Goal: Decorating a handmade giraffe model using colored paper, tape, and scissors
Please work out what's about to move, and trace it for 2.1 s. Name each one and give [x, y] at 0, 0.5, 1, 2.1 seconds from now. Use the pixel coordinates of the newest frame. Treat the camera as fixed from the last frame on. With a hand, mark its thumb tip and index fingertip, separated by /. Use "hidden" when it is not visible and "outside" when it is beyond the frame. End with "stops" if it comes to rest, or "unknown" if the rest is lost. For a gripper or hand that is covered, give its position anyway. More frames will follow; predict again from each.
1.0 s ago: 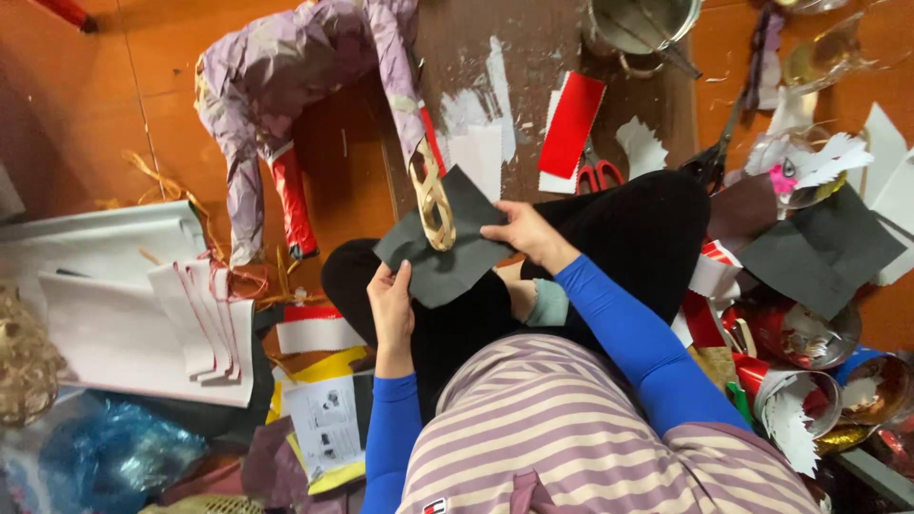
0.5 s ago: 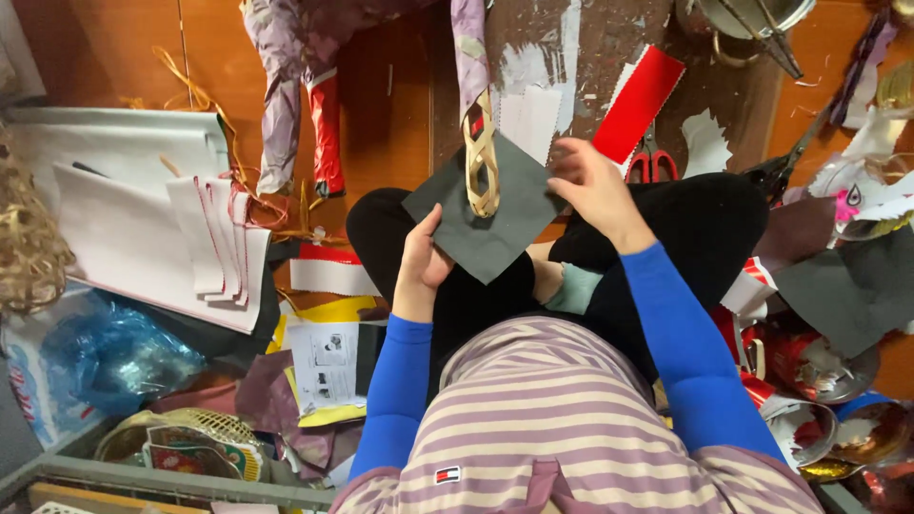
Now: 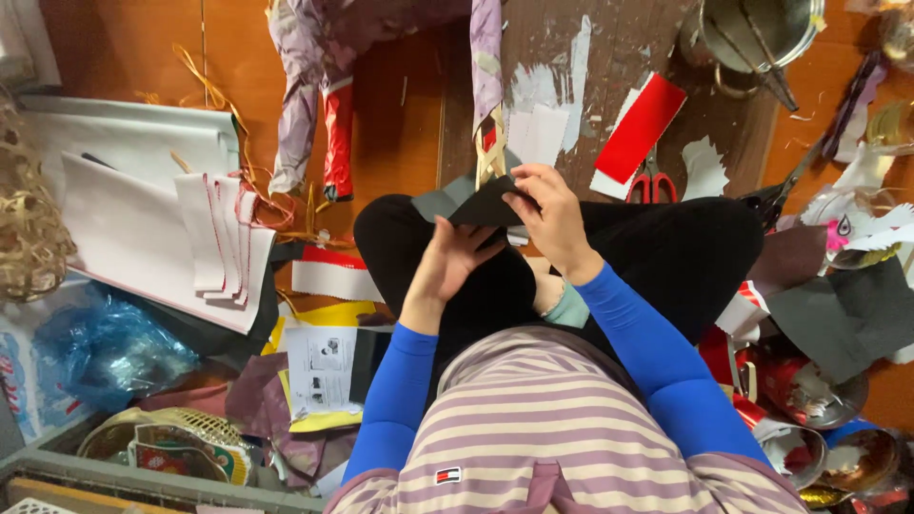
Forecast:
black square paper sheet: [474, 204] [474, 193] [487, 195] [507, 211]
left hand: [436, 215]/[478, 197] [494, 185]/[475, 180] [486, 164]/[447, 145] [503, 182]/[466, 143]
right hand: [503, 195]/[514, 191] [495, 178]/[500, 174] [489, 172]/[497, 158] [494, 252]/[498, 248]

